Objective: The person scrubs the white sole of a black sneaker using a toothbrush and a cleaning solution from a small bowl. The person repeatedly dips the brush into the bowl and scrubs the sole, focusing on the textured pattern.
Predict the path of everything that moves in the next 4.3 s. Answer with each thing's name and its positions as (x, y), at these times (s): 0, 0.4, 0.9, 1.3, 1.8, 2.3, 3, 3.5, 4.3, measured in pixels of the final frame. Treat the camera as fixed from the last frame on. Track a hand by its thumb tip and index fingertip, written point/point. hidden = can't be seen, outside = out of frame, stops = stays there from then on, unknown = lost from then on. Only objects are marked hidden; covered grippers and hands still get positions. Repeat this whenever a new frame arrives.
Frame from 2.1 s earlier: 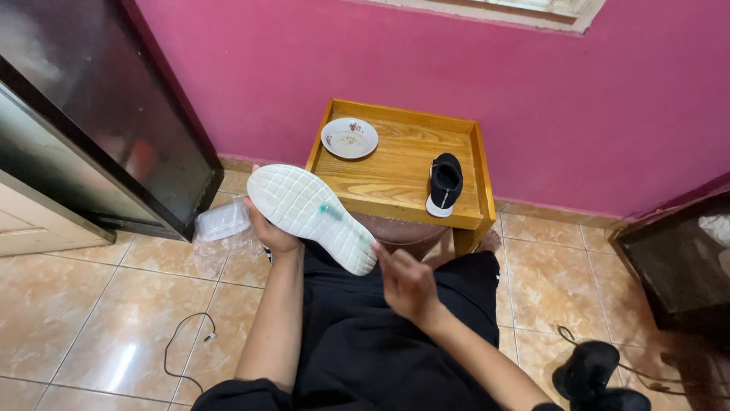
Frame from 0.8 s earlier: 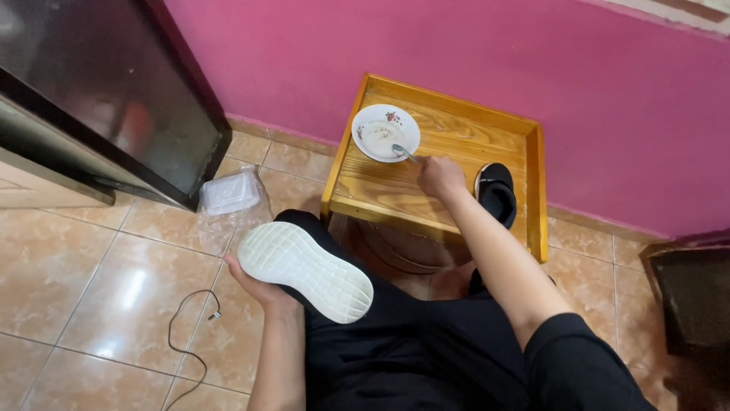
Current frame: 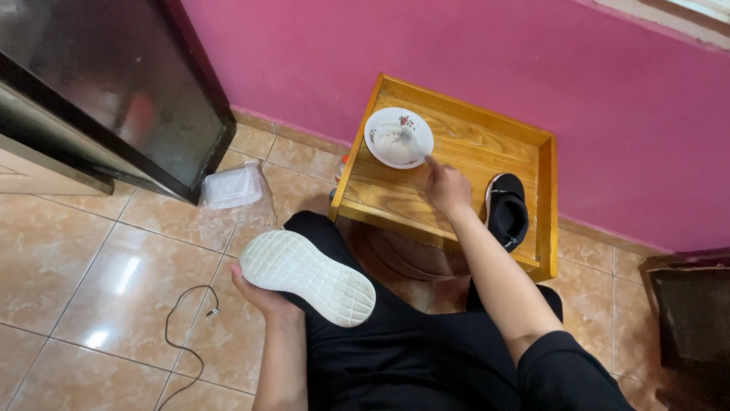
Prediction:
black sneaker with white sole: (306, 276) (309, 269) (314, 273) (325, 281) (332, 300) (343, 311) (341, 299) (341, 292) (351, 297)
teal toothbrush: (420, 148) (424, 136) (424, 130) (423, 172) (355, 338) (382, 345) (368, 338) (366, 336) (366, 354)
left hand: (229, 252)/(256, 231) (229, 250)/(260, 236) (235, 253)/(262, 234) (243, 256)/(269, 228) (253, 289)/(282, 238) (256, 304)/(284, 241) (258, 298)/(275, 236) (255, 291)/(269, 234) (268, 283)/(285, 236)
right hand: (432, 176)/(426, 159) (436, 176)/(431, 151) (438, 171)/(432, 145) (441, 204)/(437, 189) (405, 368)/(389, 353) (432, 379)/(419, 367) (418, 377)/(400, 366) (415, 372)/(398, 362) (418, 380)/(398, 373)

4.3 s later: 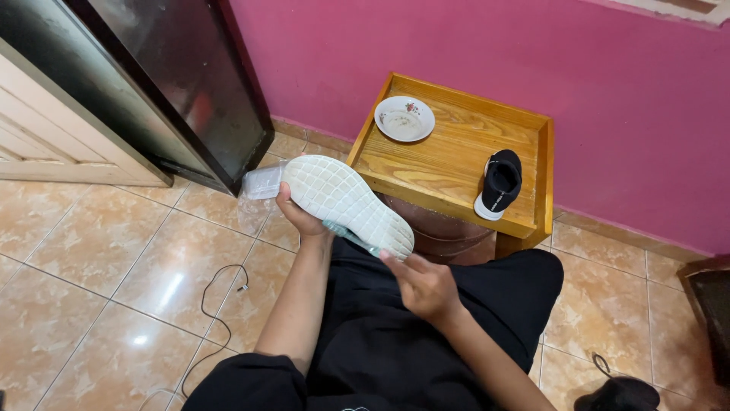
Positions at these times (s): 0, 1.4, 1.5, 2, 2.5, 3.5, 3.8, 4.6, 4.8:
black sneaker with white sole: (347, 205) (363, 214) (362, 215) (352, 213) (348, 212) (334, 222) (336, 223) (348, 226) (352, 224)
teal toothbrush: (354, 239) (361, 236) (384, 214) (371, 235) (395, 211) (388, 215) (394, 211) (380, 223) (389, 218)
left hand: (281, 178)/(297, 154) (311, 183)/(332, 155) (312, 182)/(330, 159) (295, 187)/(313, 153) (286, 188)/(306, 155) (282, 187)/(308, 153) (284, 187)/(312, 154) (298, 190)/(329, 157) (301, 191)/(332, 156)
right hand: (396, 264)/(379, 257) (401, 267)/(387, 258) (416, 253)/(403, 238) (407, 269)/(394, 257) (424, 255)/(413, 235) (421, 252)/(409, 234) (425, 251)/(416, 232) (420, 255)/(410, 238) (420, 258)/(411, 239)

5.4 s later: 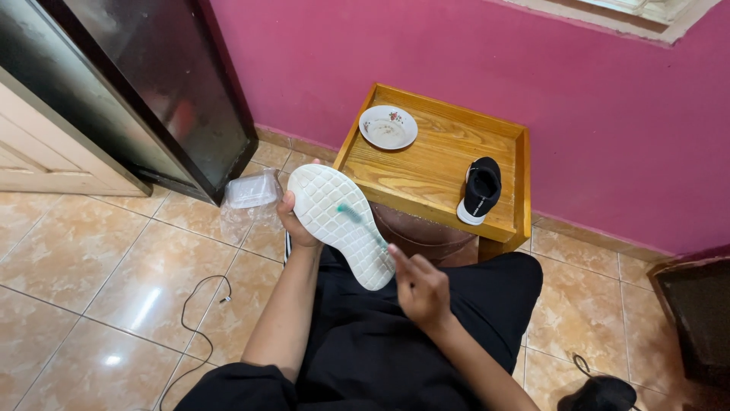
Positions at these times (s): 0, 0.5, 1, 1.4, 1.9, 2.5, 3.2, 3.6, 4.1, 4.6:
black sneaker with white sole: (341, 224) (339, 217) (333, 213) (329, 211) (330, 210) (330, 212) (331, 214) (322, 208) stops
teal toothbrush: (366, 227) (366, 238) (382, 221) (354, 246) (361, 240) (367, 235) (395, 216) (344, 254) (346, 241) (351, 242)
left hand: (289, 191)/(313, 161) (283, 185)/(300, 161) (273, 183)/(287, 160) (271, 188)/(287, 156) (273, 192)/(289, 153) (272, 193)/(290, 154) (272, 194)/(289, 155) (262, 189)/(279, 154) (264, 187)/(285, 153) (262, 191)/(277, 157)
right hand: (399, 265)/(390, 248) (398, 272)/(389, 260) (409, 261)/(399, 240) (391, 278)/(378, 265) (396, 274)/(384, 259) (397, 270)/(387, 253) (414, 259)/(408, 239) (384, 283)/(373, 272) (387, 275)/(373, 261) (389, 275)/(377, 261)

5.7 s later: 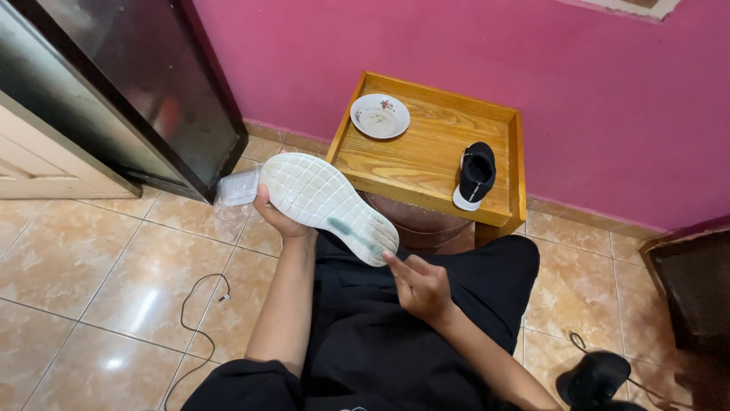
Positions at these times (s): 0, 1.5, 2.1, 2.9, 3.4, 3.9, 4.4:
black sneaker with white sole: (327, 207) (339, 215) (343, 217) (334, 215) (332, 214) (331, 211) (325, 208)
teal toothbrush: (358, 237) (374, 216) (389, 207) (365, 227) (397, 204) (385, 208) (382, 218)
left hand: (262, 184)/(276, 156) (281, 186)/(305, 153) (289, 187)/(314, 153) (272, 189)/(297, 148) (267, 188)/(294, 148) (273, 187)/(292, 150) (263, 183)/(280, 151)
right hand: (397, 266)/(385, 257) (407, 250)/(396, 230) (415, 244)/(406, 223) (399, 261)/(388, 244) (420, 248)/(414, 226) (414, 249)/(403, 228) (412, 255)/(402, 235)

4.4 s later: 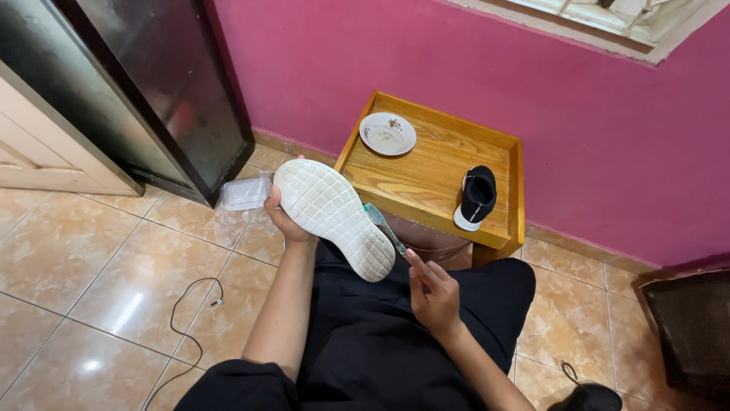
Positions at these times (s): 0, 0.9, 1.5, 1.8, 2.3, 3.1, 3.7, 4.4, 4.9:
teal toothbrush: (388, 231) (387, 228) (370, 242) (371, 239) (371, 243) (388, 227) (365, 246) (380, 230) (376, 233)
right hand: (415, 268)/(407, 248) (413, 267)/(406, 248) (402, 277)/(392, 260) (403, 275)/(393, 257) (401, 278)/(391, 261) (414, 268)/(407, 246) (400, 280)/(389, 264) (407, 269)/(399, 248) (405, 271)/(396, 252)

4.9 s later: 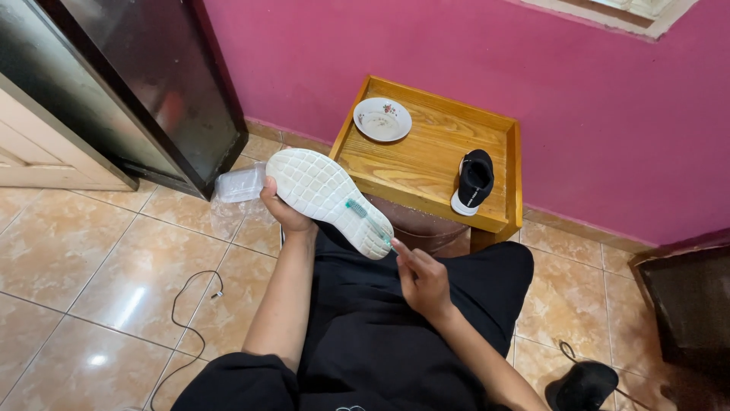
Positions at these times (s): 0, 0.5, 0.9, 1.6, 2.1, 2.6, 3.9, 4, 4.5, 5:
black sneaker with white sole: (328, 200) (327, 200) (327, 200) (326, 199) (326, 200) (325, 200) (312, 202) stops
teal toothbrush: (371, 221) (368, 222) (370, 221) (369, 224) (376, 219) (365, 229) (342, 229) (339, 232) (344, 229) (353, 221)
left hand: (267, 171)/(279, 149) (265, 170)/(277, 149) (264, 171)/(277, 149) (263, 174)/(277, 151) (262, 171)/(276, 148) (263, 173)/(277, 148) (256, 171)/(291, 146) (257, 171)/(292, 146) (262, 170)/(296, 148) (262, 171)/(290, 145)
right hand: (401, 258)/(391, 240) (399, 260)/(389, 242) (402, 257)/(393, 238) (401, 259)/(392, 241) (406, 258)/(397, 237) (397, 264)/(388, 247) (378, 271)/(370, 248) (375, 272)/(366, 251) (378, 267)/(372, 246) (388, 259)/(380, 239)

